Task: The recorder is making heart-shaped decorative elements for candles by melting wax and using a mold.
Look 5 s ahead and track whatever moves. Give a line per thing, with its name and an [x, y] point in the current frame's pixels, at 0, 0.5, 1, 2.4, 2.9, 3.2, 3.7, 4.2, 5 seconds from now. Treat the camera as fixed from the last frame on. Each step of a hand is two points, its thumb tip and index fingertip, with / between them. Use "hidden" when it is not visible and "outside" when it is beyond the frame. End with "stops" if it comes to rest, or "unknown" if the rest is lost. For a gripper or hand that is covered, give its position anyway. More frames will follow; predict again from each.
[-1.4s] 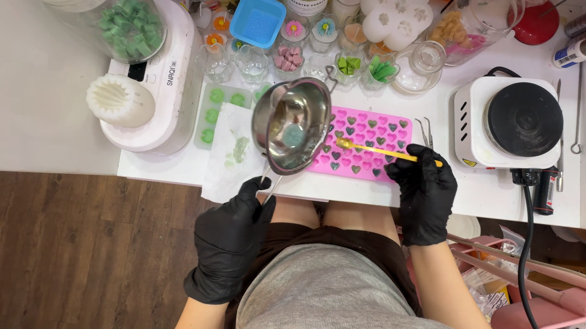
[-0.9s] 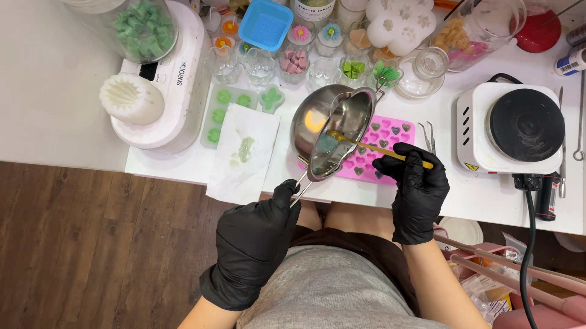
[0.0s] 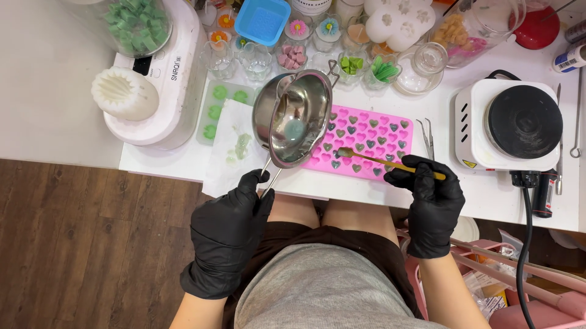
stainless steel melting pot: [293, 118] [301, 122] [332, 124] [321, 113] [342, 121] [343, 126] [310, 117] [304, 115] [356, 117]
long gold spoon: [391, 164] [390, 159] [388, 142] [403, 158] [395, 142] [385, 151] [398, 152] [403, 159] [411, 146]
left hand: [267, 193]/[261, 171] [274, 194]/[268, 174] [293, 199]/[289, 177] [288, 186]/[284, 166] [297, 200]/[294, 174] [289, 202]/[295, 175] [280, 190]/[275, 170] [275, 189]/[270, 169] [300, 194]/[304, 166]
right hand: [423, 172]/[418, 163] [429, 165]/[417, 157] [416, 159]/[417, 147] [434, 167]/[431, 158] [426, 158]/[425, 146] [421, 154]/[408, 148] [439, 155]/[422, 148] [436, 169]/[433, 161] [436, 155]/[434, 144]

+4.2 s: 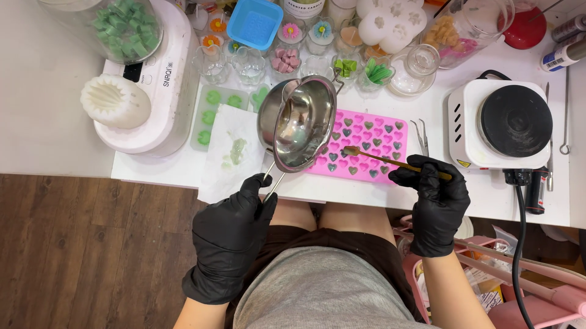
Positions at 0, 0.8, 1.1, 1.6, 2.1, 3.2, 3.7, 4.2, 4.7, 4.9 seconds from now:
stainless steel melting pot: [298, 122] [350, 123] [354, 128] [348, 130] [350, 131] [378, 135] [332, 112] [334, 116] [345, 119] [351, 122]
long gold spoon: [396, 163] [404, 149] [384, 157] [434, 173] [432, 183] [397, 169] [438, 151] [424, 157] [434, 152] [436, 152]
left hand: [270, 196]/[265, 176] [295, 201]/[299, 173] [297, 202]/[304, 175] [307, 199]/[304, 176] [309, 200]/[307, 176] [319, 203]/[326, 178] [298, 184]/[296, 160] [300, 187]/[296, 163] [307, 188]/[303, 166] [311, 190]/[307, 167]
right hand: [429, 172]/[426, 164] [429, 158]/[427, 147] [418, 156]/[404, 152] [475, 179]/[461, 172] [462, 194]/[461, 186] [431, 170]/[417, 167] [475, 161]/[470, 157] [435, 188]/[452, 163] [454, 165]/[456, 157] [475, 161]/[466, 155]

